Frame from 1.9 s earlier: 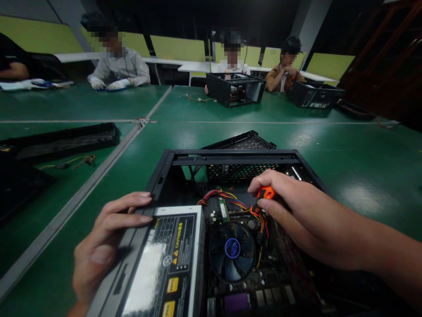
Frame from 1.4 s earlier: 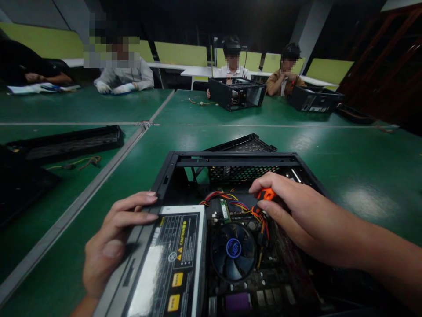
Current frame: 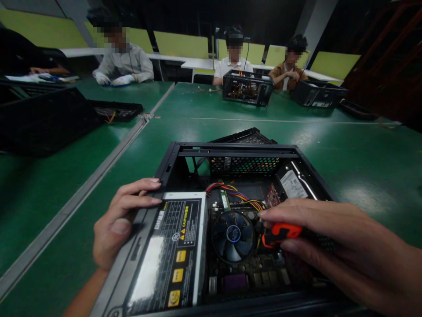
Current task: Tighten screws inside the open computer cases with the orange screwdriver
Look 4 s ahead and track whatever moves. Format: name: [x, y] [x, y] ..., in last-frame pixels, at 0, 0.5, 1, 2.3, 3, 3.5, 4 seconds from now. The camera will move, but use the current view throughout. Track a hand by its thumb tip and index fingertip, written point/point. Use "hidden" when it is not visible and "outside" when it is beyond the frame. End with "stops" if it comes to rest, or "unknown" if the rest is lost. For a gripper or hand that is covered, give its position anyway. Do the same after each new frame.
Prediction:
orange and black screwdriver: [278, 234] [278, 239] [279, 246] [227, 227] [221, 202] [213, 199] [385, 225]
open black computer case with power supply and fan: [231, 229] [231, 230] [229, 233] [224, 239] [221, 240] [228, 232] [265, 230]
left hand: [126, 219]/[159, 207] [125, 221]/[158, 205] [127, 222]/[159, 206] [126, 226]/[158, 209] [126, 226]/[157, 211] [124, 220]/[153, 208] [248, 250]/[242, 251]
right hand: [296, 246]/[264, 222] [293, 252]/[264, 231] [296, 266]/[259, 234] [240, 234]/[204, 209] [227, 207]/[203, 190] [214, 206]/[186, 180] [374, 216]/[341, 200]

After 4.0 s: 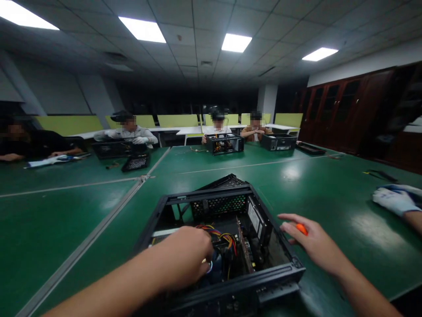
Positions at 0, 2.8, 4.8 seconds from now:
orange and black screwdriver: [299, 230] [223, 236] [216, 234]
open black computer case with power supply and fan: [221, 247] [126, 212] [126, 212]
right hand: [286, 224]/[279, 219] [227, 217]/[219, 233] unknown

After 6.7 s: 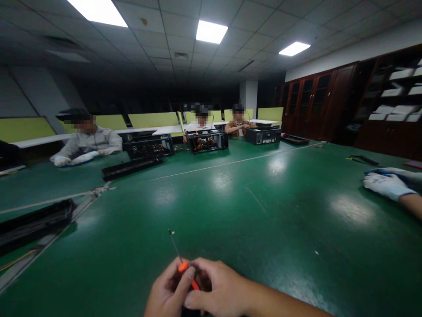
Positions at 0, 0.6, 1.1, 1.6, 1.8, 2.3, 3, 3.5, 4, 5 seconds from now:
orange and black screwdriver: [187, 273] [191, 274] [191, 274] [191, 275] [188, 274] [175, 254] [190, 257] [198, 252] [199, 250] [199, 262]
left hand: [196, 270]/[196, 279] [199, 272]/[200, 274] [199, 273]/[200, 274] [198, 273]/[201, 276] [198, 277]/[196, 272] [190, 275]/[191, 251] [194, 296]/[201, 266] [196, 286]/[209, 281] [194, 282]/[207, 277] [194, 268]/[198, 251]
right hand: [185, 310]/[181, 281] [187, 308]/[181, 283] [187, 308]/[182, 284] [186, 310]/[181, 284] [196, 311]/[184, 270] [193, 274]/[191, 273] [205, 248]/[190, 250] [198, 256]/[191, 254] [196, 262]/[196, 257] [202, 285]/[202, 266]

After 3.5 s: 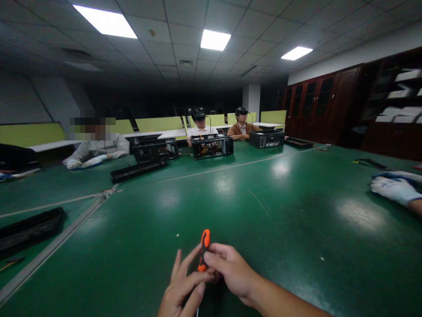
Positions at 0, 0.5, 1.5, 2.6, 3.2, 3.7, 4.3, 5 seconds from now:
orange and black screwdriver: [204, 254] [204, 251] [204, 263] [208, 265] [212, 260] [208, 260] [208, 258] [202, 283]
left hand: [201, 287]/[214, 282] [200, 283]/[212, 279] [199, 269]/[203, 253] [202, 293]/[217, 280] [208, 280]/[203, 255] [188, 256]/[191, 261] [216, 298]/[222, 304] [194, 263]/[204, 254]
right hand: [204, 257]/[197, 256] [201, 263]/[201, 258] [208, 287]/[208, 267] [210, 252]/[207, 239] [210, 249]/[210, 256] [212, 269]/[214, 259] [215, 245]/[206, 242] [209, 294]/[192, 288]

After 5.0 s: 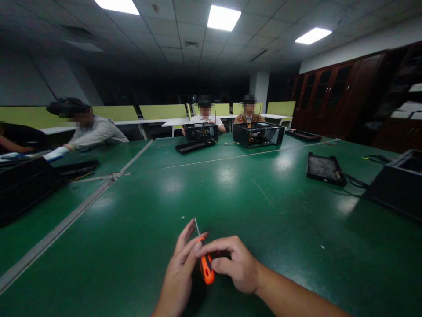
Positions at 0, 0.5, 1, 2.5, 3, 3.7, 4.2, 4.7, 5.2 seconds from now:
orange and black screwdriver: [205, 260] [212, 260] [202, 251] [208, 242] [187, 243] [208, 259] [196, 247] [220, 282] [216, 281]
left hand: [198, 242]/[207, 235] [207, 269]/[212, 265] [212, 260]/[212, 287] [205, 242]/[213, 269] [203, 250]/[205, 239] [215, 277]/[215, 240] [192, 248]/[204, 233] [219, 278]/[226, 262] [220, 274]/[224, 278]
right hand: [212, 269]/[196, 262] [208, 268]/[206, 260] [215, 249]/[201, 243] [211, 252]/[208, 255] [197, 280]/[200, 282] [220, 221]/[214, 234] [204, 283]/[195, 278] [223, 256]/[202, 249] [212, 253]/[205, 247]

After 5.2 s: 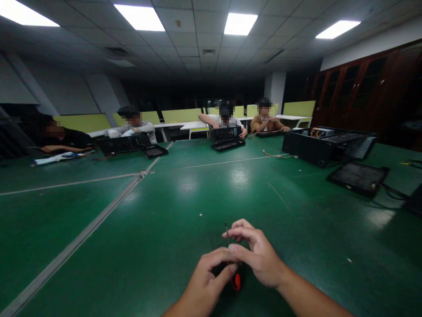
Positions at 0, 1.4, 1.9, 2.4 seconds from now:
orange and black screwdriver: [235, 273] [232, 254] [226, 226] [240, 289]
left hand: [238, 267]/[242, 272] [229, 258]/[240, 247] [219, 238]/[230, 239] [232, 258]/[238, 260]
right hand: [231, 246]/[224, 240] [234, 248]/[228, 239] [220, 293]/[210, 279] [237, 263]/[218, 255]

